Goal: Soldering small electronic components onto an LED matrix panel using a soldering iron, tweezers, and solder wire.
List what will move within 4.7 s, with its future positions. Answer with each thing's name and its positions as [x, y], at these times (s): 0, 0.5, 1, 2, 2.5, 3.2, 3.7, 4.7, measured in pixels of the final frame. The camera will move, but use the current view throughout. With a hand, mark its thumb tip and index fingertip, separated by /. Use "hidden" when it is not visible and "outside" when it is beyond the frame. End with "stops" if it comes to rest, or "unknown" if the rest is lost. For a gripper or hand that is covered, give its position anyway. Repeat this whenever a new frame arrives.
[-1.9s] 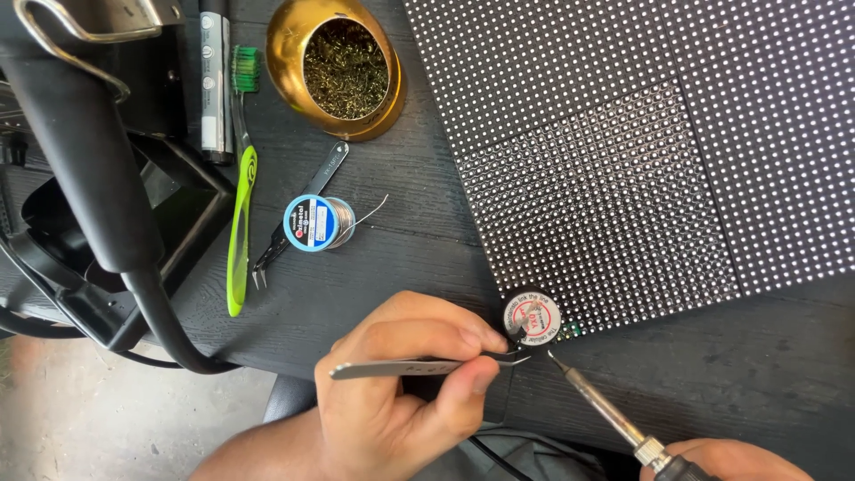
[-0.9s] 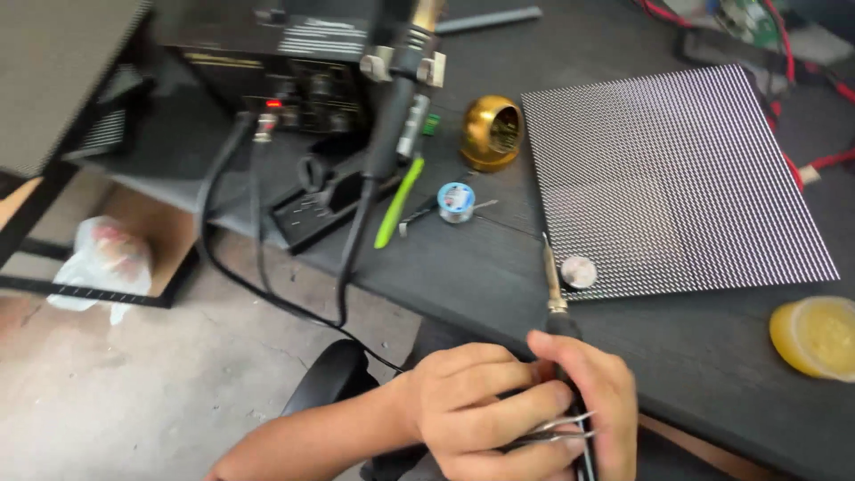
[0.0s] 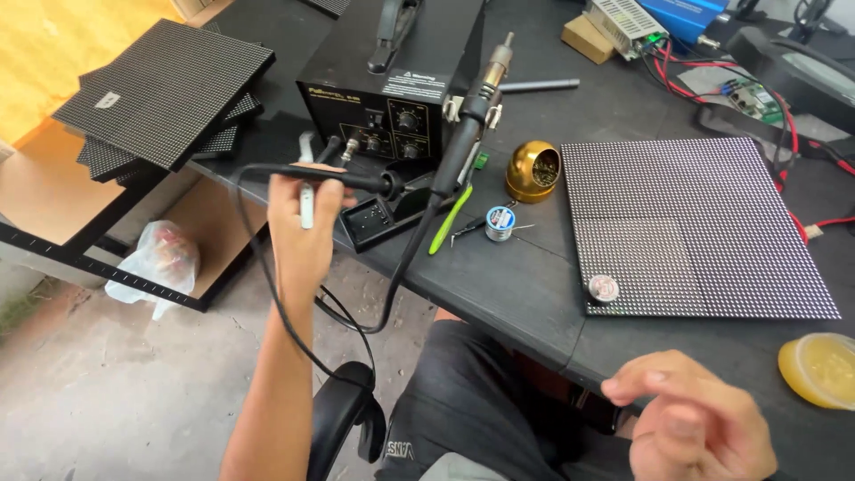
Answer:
black-handled soldering iron: [347, 179] [353, 203] stops
silver tweezers: [306, 187] [305, 291] [447, 213] [560, 257] [552, 259] [570, 277] [579, 277] [578, 274]
black tweezers: [477, 224] [477, 224] [477, 224] [755, 393] [725, 409] [716, 403] [693, 403] [683, 406]
left hand: [318, 182]/[310, 172] [287, 245]/[310, 240] [466, 239]/[463, 241] [563, 267]/[595, 250] [574, 267]/[589, 255] [583, 286]/[588, 258] [577, 271]/[591, 267] [576, 268]/[592, 264]
right hand: [682, 409]/[659, 379] outside/[818, 375] outside/[831, 364] [692, 328]/[691, 312] [651, 325]/[657, 317] [655, 319]/[657, 312] [625, 310]/[634, 301] [621, 305]/[627, 300]

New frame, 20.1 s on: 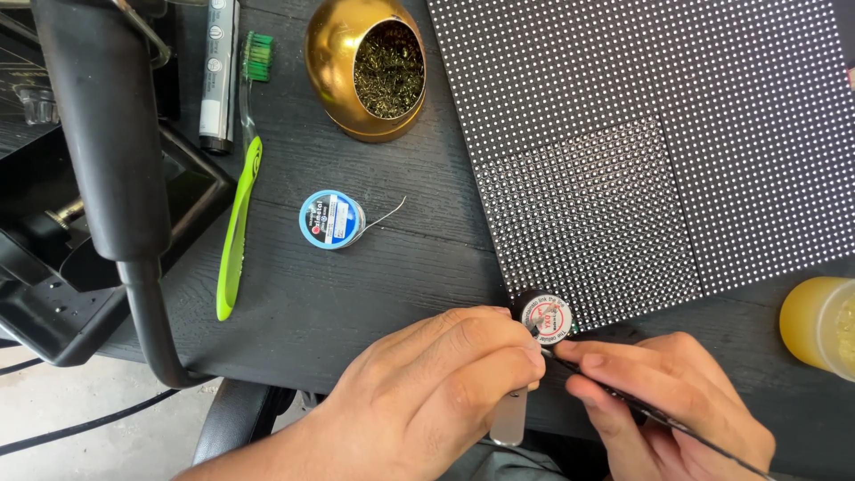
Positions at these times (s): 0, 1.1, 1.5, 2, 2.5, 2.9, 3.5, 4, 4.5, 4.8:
silver tweezers: [512, 398] [511, 398] [511, 397] [511, 397] [514, 398] [488, 379] [525, 390] [458, 398] [545, 370] [565, 416]
black tweezers: [667, 420] [664, 420] [661, 422] [666, 420] [698, 403] [787, 433] outside outside outside outside
small spool with white and red label: [546, 319] [546, 319] [546, 319] [546, 319] [546, 319] [546, 319] [646, 360] [632, 409] [610, 404] [639, 451]
left hand: [510, 382]/[537, 366] [511, 386]/[533, 369] [509, 381]/[531, 369] [511, 382]/[534, 368] [507, 379]/[537, 369] [524, 391]/[524, 358] [564, 412]/[567, 383] [502, 428]/[499, 386] [551, 392]/[600, 354] [593, 442]/[645, 436]
right hand: [575, 370]/[587, 358] [574, 370]/[584, 358] [574, 369]/[584, 356] [577, 366]/[586, 356] [620, 366]/[631, 356] [715, 392]/[724, 377] outside outside outside/[733, 474] outside

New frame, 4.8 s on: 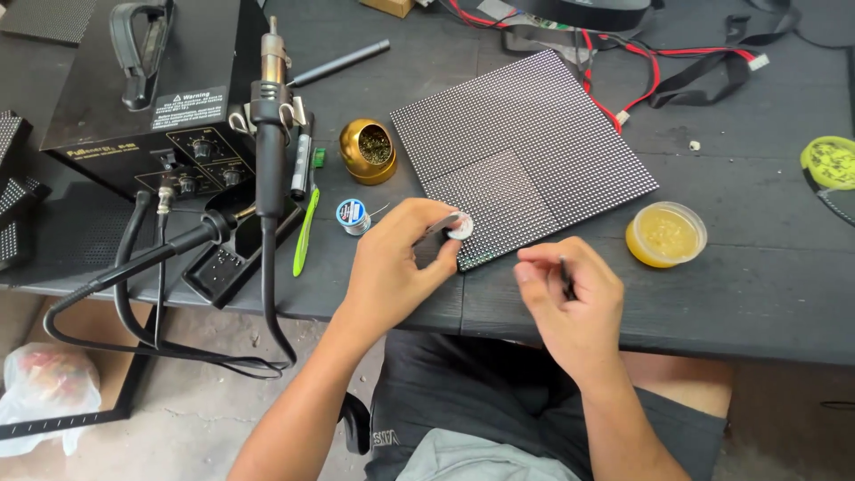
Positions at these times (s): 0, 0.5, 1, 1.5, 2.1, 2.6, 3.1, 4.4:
silver tweezers: [436, 228] [474, 292] [478, 288] [467, 252] [455, 245] [390, 255] [379, 250] [379, 250]
black tweezers: [566, 278] [551, 300] [561, 311] [587, 296] [549, 298] [550, 295] [571, 276] [560, 295]
small spool with white and red label: [458, 226] [507, 276] [497, 268] [485, 251] [477, 247] stops
blue solder wire spool: [353, 216] [353, 216] [353, 216] [353, 216] [353, 216] [353, 216] [360, 217] [538, 320]
left hand: [453, 242]/[464, 225] [501, 289]/[500, 283] [499, 280]/[494, 279] [479, 273]/[480, 263] [466, 266]/[471, 245] [391, 259]/[391, 253] [361, 232]/[356, 201] [501, 356]/[479, 352]
right hand: [529, 263]/[526, 264] [513, 295]/[518, 308] [526, 300]/[526, 322] [552, 304]/[565, 293] [537, 302]/[532, 283] [536, 299]/[531, 277] [565, 274]/[553, 269] [532, 348]/[534, 324]

